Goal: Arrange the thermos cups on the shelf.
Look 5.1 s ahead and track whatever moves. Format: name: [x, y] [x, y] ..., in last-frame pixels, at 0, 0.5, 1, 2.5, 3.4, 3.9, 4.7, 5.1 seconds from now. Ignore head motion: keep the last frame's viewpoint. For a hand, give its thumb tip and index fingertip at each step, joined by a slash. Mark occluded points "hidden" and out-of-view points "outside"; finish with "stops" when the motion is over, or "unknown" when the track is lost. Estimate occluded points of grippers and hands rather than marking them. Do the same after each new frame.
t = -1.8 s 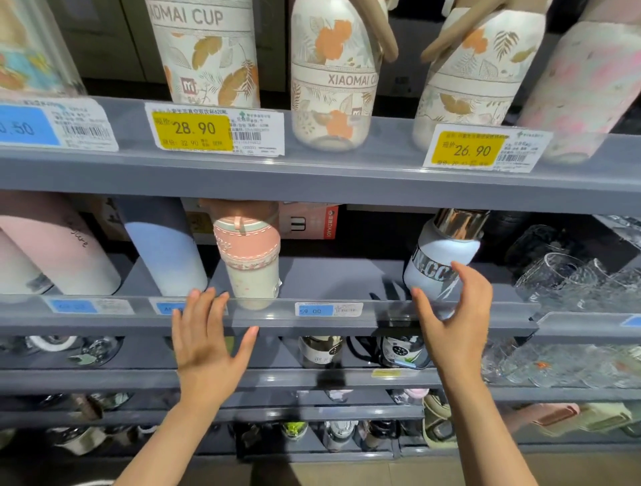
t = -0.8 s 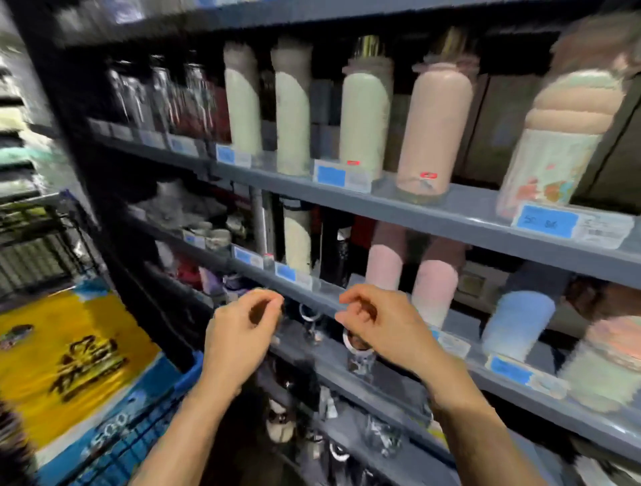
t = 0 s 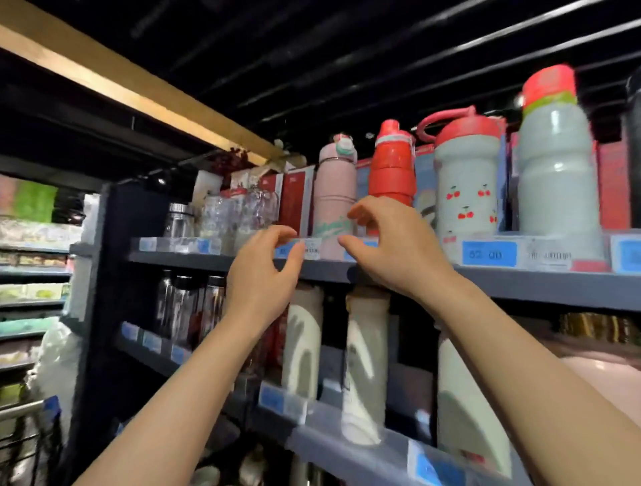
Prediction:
pink Superior bottle: [335, 195] [335, 195] [329, 200] [318, 200] stops
red sports bottle: [392, 180] [392, 180] [392, 180] [392, 180] [392, 180] [387, 184] [379, 186] [377, 185]
left hand: [301, 240]/[296, 234] [284, 237]/[281, 218] [277, 246]/[276, 237] [276, 247]/[277, 235] [298, 245]/[302, 227] [299, 246]/[306, 232] stops
right hand: [341, 235]/[349, 217] [333, 226]/[345, 182] [299, 223]/[338, 163] [301, 223]/[335, 182] [364, 213]/[400, 171] [354, 223]/[406, 180] [355, 223]/[396, 186] [357, 220]/[389, 180]

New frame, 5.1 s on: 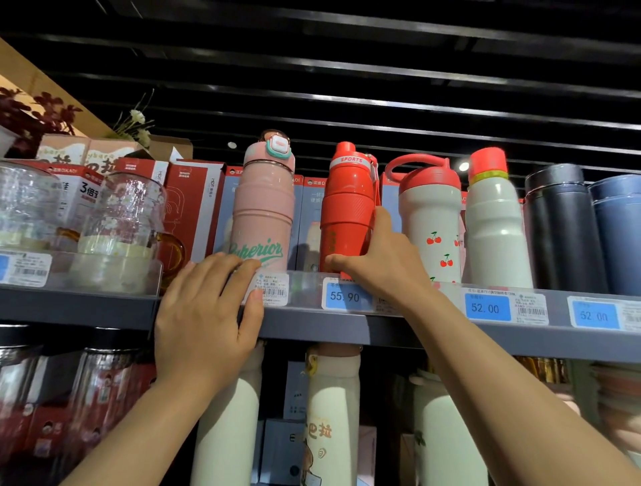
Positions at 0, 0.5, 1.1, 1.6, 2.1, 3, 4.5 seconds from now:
left hand: [249, 285]/[247, 263] [249, 285]/[245, 263] [247, 286]/[244, 262] [247, 286]/[246, 262] [245, 286]/[246, 262] [246, 286]/[245, 262] [469, 309]/[447, 278]
right hand: [326, 254]/[363, 211] [420, 232]/[460, 195] [398, 256]/[452, 237] [387, 260]/[432, 243] [397, 267]/[446, 253] [399, 275]/[425, 245] [478, 265]/[517, 231]

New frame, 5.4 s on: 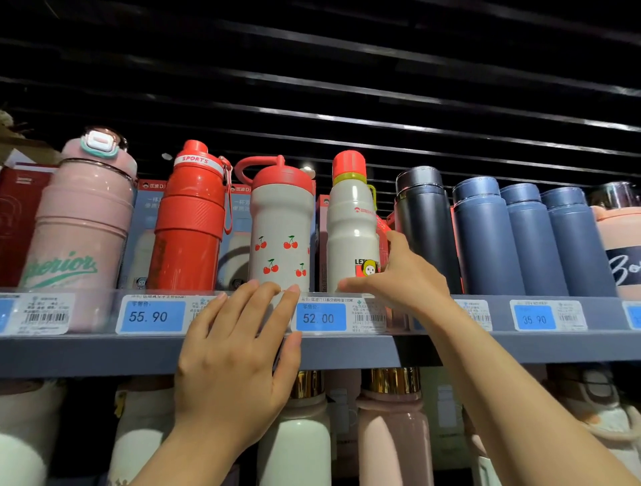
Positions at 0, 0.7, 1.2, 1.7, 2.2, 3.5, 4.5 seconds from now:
black thermos: [428, 228] [428, 228] [428, 228] [421, 234] [423, 230] [451, 233] [451, 233]
left hand: [289, 326]/[285, 289] [288, 326]/[284, 288] [286, 325]/[284, 287] [287, 327]/[283, 286] [286, 324]/[282, 286] [461, 314]/[432, 288] [461, 316]/[434, 286]
right hand: [337, 282]/[380, 233] [324, 281]/[375, 237] [371, 241]/[416, 201] [407, 271]/[457, 234] [405, 276]/[451, 241] [487, 260]/[507, 229] [483, 277]/[511, 229]

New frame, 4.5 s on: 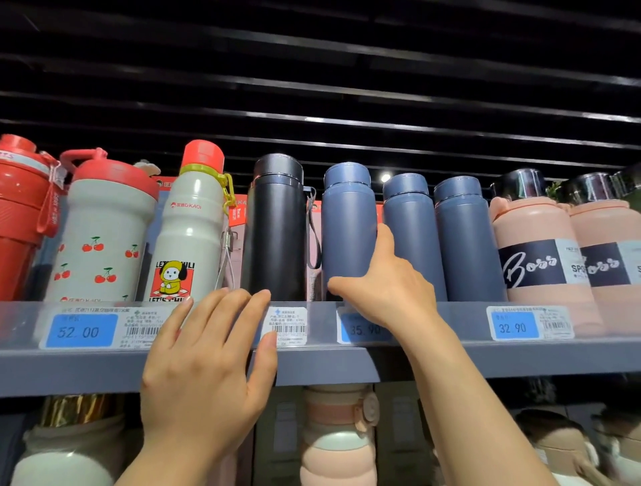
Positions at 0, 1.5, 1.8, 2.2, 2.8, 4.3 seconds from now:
slate blue thermos: [413, 230] [412, 236] [408, 235] [407, 234] [409, 234] [429, 244]
left hand: [260, 327]/[255, 291] [259, 328]/[252, 294] [259, 327]/[252, 293] [259, 326]/[252, 292] [260, 327]/[251, 293] [230, 406]/[232, 345]
right hand: [333, 280]/[378, 225] [405, 268]/[455, 224] [387, 275]/[461, 223] [387, 277]/[454, 229] [392, 283]/[447, 235] [328, 373]/[334, 328]

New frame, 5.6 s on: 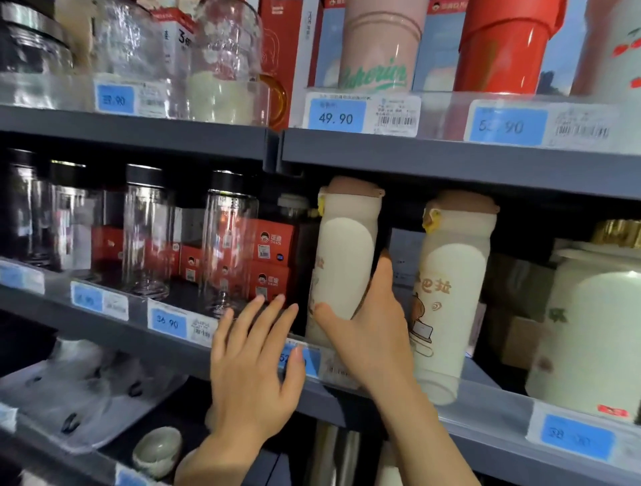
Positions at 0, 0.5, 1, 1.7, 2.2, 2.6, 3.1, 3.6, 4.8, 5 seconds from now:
cream capybara thermos: [448, 293] [448, 293] [448, 293] [448, 293] [448, 293] [424, 287] [416, 286] [422, 287] [427, 278] [427, 278]
left hand: [296, 339]/[293, 305] [287, 345]/[286, 306] [288, 347]/[287, 307] [287, 346]/[290, 310] [286, 347]/[286, 313] [287, 345]/[288, 309] [286, 345]/[287, 308] [287, 346]/[288, 307] [463, 426]/[466, 371] [463, 426]/[467, 371]
right hand: [313, 303]/[374, 247] [308, 306]/[377, 250] [305, 315]/[355, 257] [307, 309]/[353, 255] [393, 308]/[509, 247] [402, 322]/[453, 254] [395, 318]/[424, 280] [400, 321]/[422, 284] [553, 358]/outside [566, 366]/outside

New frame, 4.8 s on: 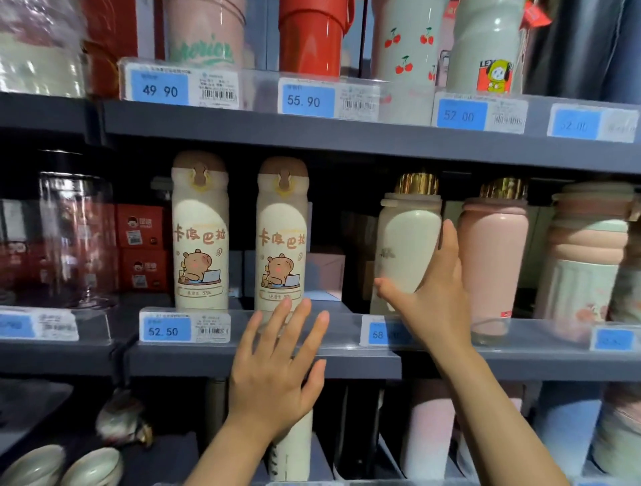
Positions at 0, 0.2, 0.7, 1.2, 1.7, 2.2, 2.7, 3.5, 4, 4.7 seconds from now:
pale green floral bottle with gold cap: [406, 251] [405, 250] [405, 252] [401, 253] [400, 253] [381, 253] stops
right hand: [378, 282]/[445, 220] [382, 285]/[432, 222] [382, 283]/[425, 232] [363, 288]/[439, 226] [362, 288]/[431, 230] [364, 292]/[393, 238] [368, 297]/[392, 243] [466, 289]/[527, 236] [438, 282]/[533, 236] [447, 281]/[540, 238]

